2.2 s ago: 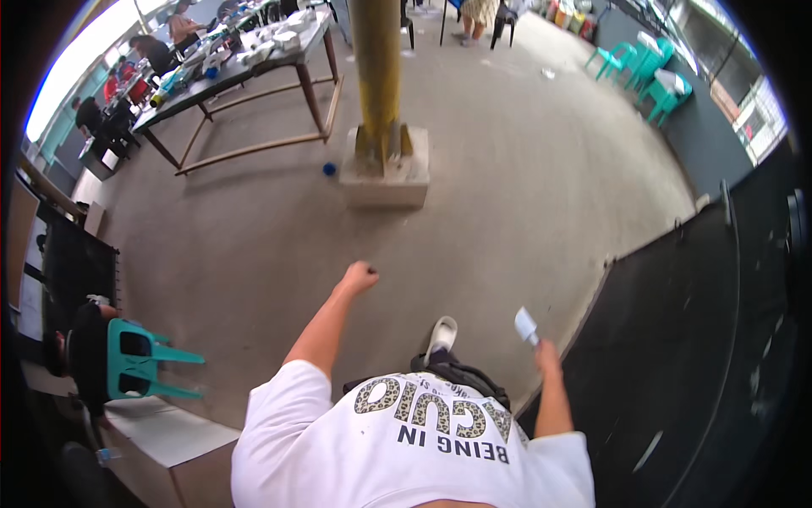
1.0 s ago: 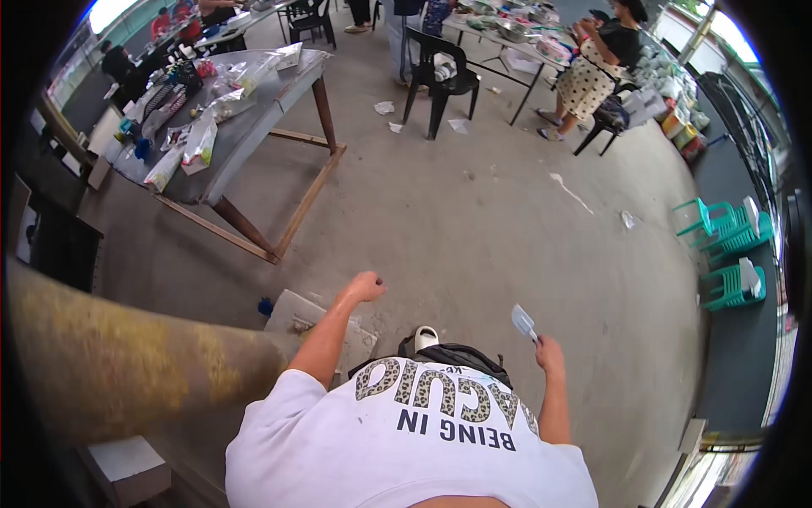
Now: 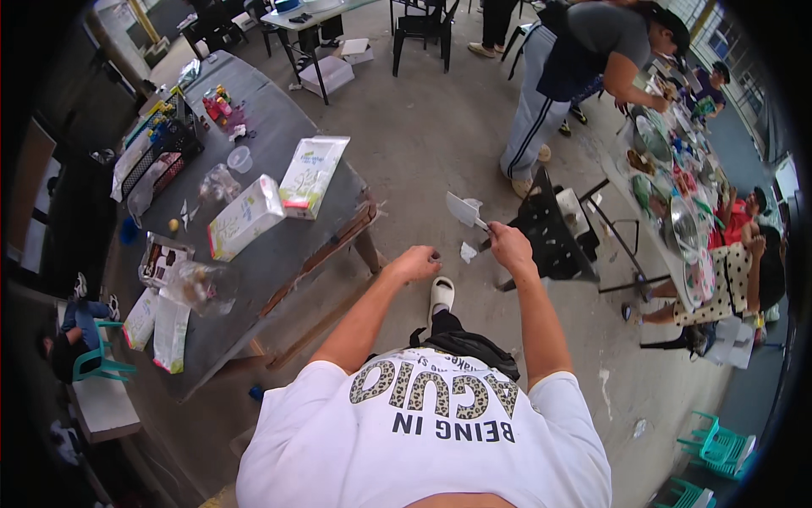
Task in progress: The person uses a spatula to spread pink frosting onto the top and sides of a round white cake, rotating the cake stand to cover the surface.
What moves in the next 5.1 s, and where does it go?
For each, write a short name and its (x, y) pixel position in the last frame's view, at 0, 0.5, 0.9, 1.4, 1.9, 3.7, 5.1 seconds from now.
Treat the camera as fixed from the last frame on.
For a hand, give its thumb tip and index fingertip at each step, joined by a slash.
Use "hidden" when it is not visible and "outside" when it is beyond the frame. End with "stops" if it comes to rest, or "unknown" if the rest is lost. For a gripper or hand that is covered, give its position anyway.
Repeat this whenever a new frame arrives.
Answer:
clean white spatula: (469, 215) (457, 101) (458, 51) (448, 60) (422, 24) outside outside
left hand: (438, 269)/(434, 260) (403, 147)/(397, 151) (383, 61)/(380, 65) (358, 46)/(353, 49) outside (454, 23)/(457, 28) outside
right hand: (491, 236)/(489, 231) (482, 111)/(479, 111) (474, 55)/(475, 56) (456, 59)/(457, 60) (432, 20)/(434, 22) outside/(475, 0) outside/(493, 1)

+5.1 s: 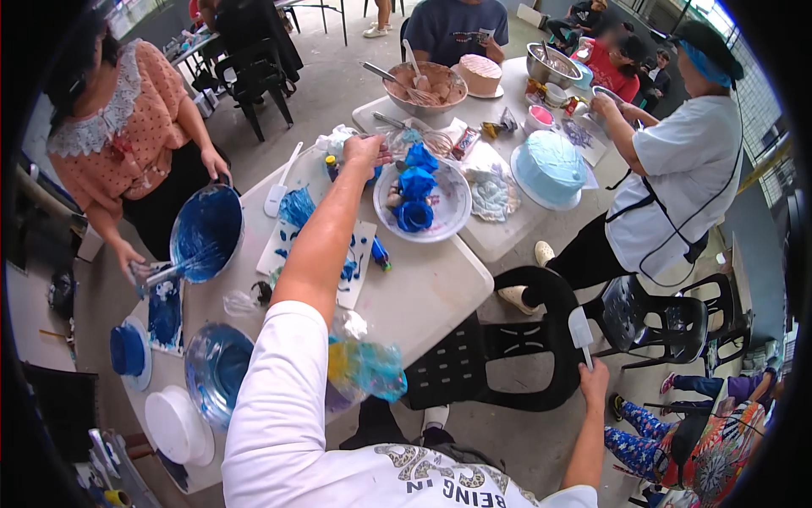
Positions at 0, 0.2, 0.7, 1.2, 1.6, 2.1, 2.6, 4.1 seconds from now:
clean white spatula: (582, 337) (586, 344) (588, 352) (589, 353) (583, 337) (562, 348) (326, 380) (336, 293)
metal bowl of pink frosting: (425, 89) (425, 89) (426, 87) (423, 90) (406, 79) (297, 241) (166, 372) (199, 383)
metal bowl of light blue frosting: (221, 373) (221, 373) (221, 373) (221, 373) (221, 373) (221, 373) (221, 373) (300, 327)
left hand: (385, 137)/(384, 141) (392, 114)/(392, 117) (403, 98)/(399, 103) (403, 105)/(399, 106) (382, 103)/(377, 100) (211, 265)/(216, 258) (130, 387)/(131, 377) (181, 404)/(183, 396)
right hand: (581, 365)/(587, 364) (584, 373)/(591, 372) (584, 377)/(591, 376) (586, 378)/(592, 376) (585, 366)/(592, 362) (568, 369)/(576, 362) (329, 400)/(331, 396) (357, 325)/(367, 321)

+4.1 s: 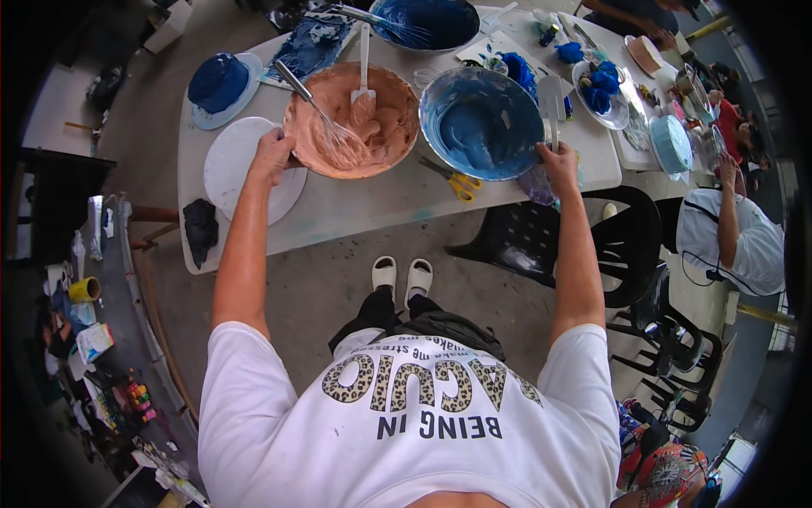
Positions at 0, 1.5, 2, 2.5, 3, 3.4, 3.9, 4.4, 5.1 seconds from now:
clean white spatula: (552, 109) (398, 127) (463, 149) (517, 156) (504, 162) (467, 169) (422, 179) stops
metal bowl of pink frosting: (351, 119) (362, 113) (362, 113) (362, 113) (362, 113) (362, 113) (362, 113) (362, 113) (370, 111)
metal whisk: (320, 113) (320, 113) (335, 103) (353, 71) (374, 88) (387, 99) stops
white spatula coated in pink frosting: (363, 86) (363, 86) (363, 86) (363, 86) (363, 86) (363, 86) (378, 77) (378, 88) (385, 122)
left hand: (296, 140)/(299, 136) (278, 89)/(273, 95) (322, 45)/(322, 57) (391, 7)/(379, 8) (458, 88)/(453, 69) (361, 53)/(353, 52) (399, 51)/(391, 54) (365, 120)/(358, 121) (341, 152)/(333, 154)
right hand: (537, 145)/(541, 148) (444, 152)/(447, 145) (491, 187)/(494, 181) (542, 197)/(547, 188) (534, 203)/(537, 191) (450, 218)/(449, 201) (420, 107)/(413, 91) (392, 81)/(381, 79) (415, 116)/(409, 113)

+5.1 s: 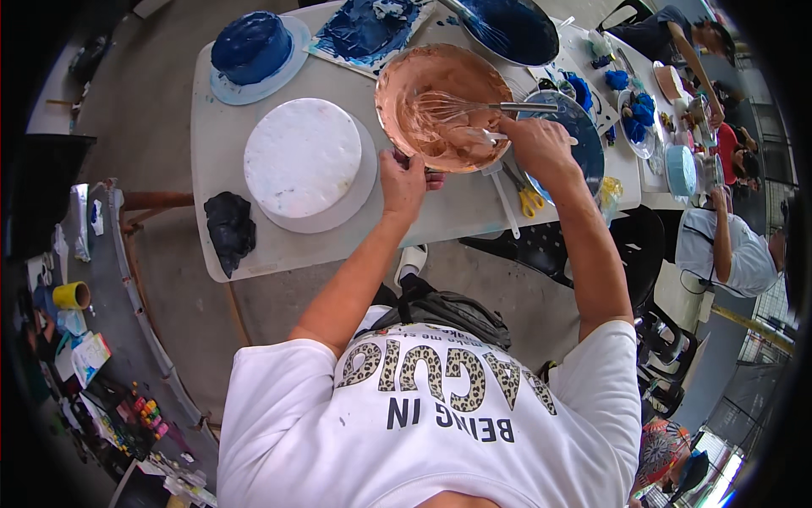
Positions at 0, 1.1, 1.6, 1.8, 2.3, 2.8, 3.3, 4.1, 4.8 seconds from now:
white spatula coated in pink frosting: (487, 136) (447, 129) (472, 138) (475, 148) (473, 149) (470, 145) (482, 143) (367, 131) (387, 167)
left hand: (421, 153)/(408, 153) (418, 151)/(410, 148) (415, 149)/(408, 150) (414, 149)/(407, 149) (416, 155)/(408, 154) (414, 156)/(409, 154) (414, 162)/(409, 157) (271, 187)/(257, 168) (281, 184)/(263, 162)
right hand: (517, 135)/(506, 128) (464, 138)/(460, 128) (494, 162)/(492, 155) (497, 175)/(498, 166) (497, 181)/(493, 180) (499, 179)/(498, 181) (503, 176)/(500, 174) (393, 168)/(388, 154) (423, 194)/(411, 178)

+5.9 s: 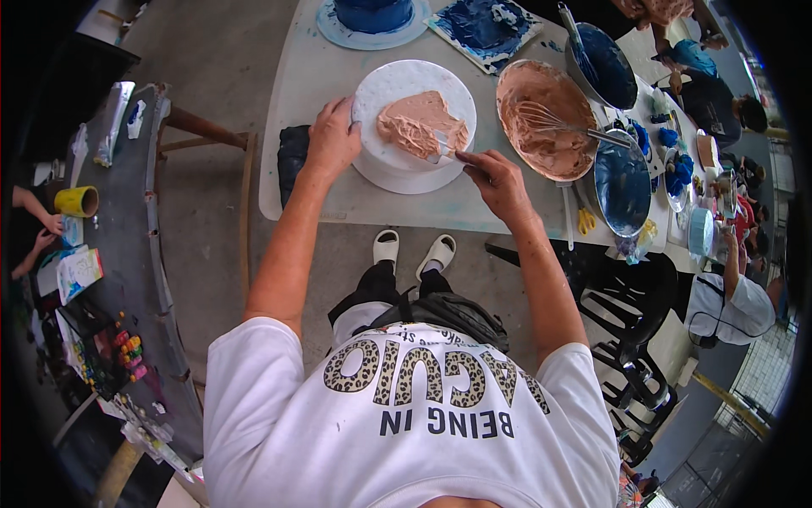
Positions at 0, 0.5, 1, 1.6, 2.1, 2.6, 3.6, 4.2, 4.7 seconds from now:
white spatula coated in pink frosting: (434, 145) (452, 100) (461, 110) (451, 158) (459, 144) (457, 130) (464, 190) (479, 180) (464, 167)
round white cake on a stand: (414, 121) (412, 120) (413, 121) (406, 140) (405, 147) stops
left hand: (355, 121)/(353, 96) (359, 124)/(351, 100) (354, 124)/(349, 96) (347, 115)/(366, 89) (349, 114)/(375, 91) (342, 113)/(376, 91) (345, 112)/(375, 90) (352, 114)/(373, 91) (349, 113)/(368, 91)
right hand: (472, 169)/(463, 153) (479, 130)/(474, 115) (488, 146)/(487, 130) (487, 191)/(485, 174) (490, 180)/(487, 163) (485, 162)/(484, 147) (491, 224)/(489, 209) (496, 219)/(492, 205) (490, 198)/(484, 184)

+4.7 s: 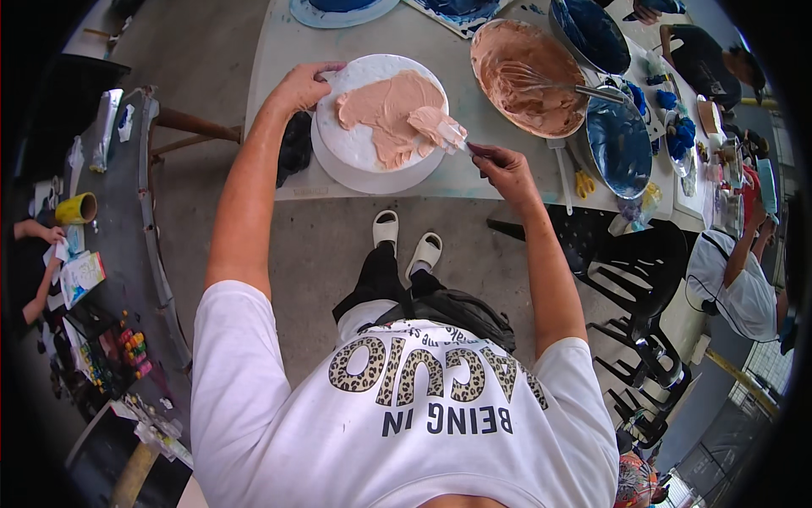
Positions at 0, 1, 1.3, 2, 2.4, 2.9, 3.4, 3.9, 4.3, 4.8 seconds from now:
white spatula coated in pink frosting: (447, 132) (445, 117) (438, 129) (447, 113) (419, 119) (402, 132) (428, 82) (451, 90) (400, 128) (461, 128)
round white cake on a stand: (381, 117) (387, 111) (386, 112) (391, 105) (399, 106) stops
left hand: (326, 89)/(344, 67) (328, 102)/(334, 76) (328, 103)/(333, 77) (339, 120)/(321, 91) (361, 140)/(328, 122) (343, 107)/(339, 83) stops
right hand: (476, 161)/(470, 147) (480, 155)/(470, 132) (474, 172)/(463, 149) (472, 153)/(467, 132) (447, 166)/(443, 146) (435, 164)/(432, 147) (450, 118)/(449, 105) (474, 124)/(472, 109) (436, 150)/(431, 135) (498, 151)/(493, 140)

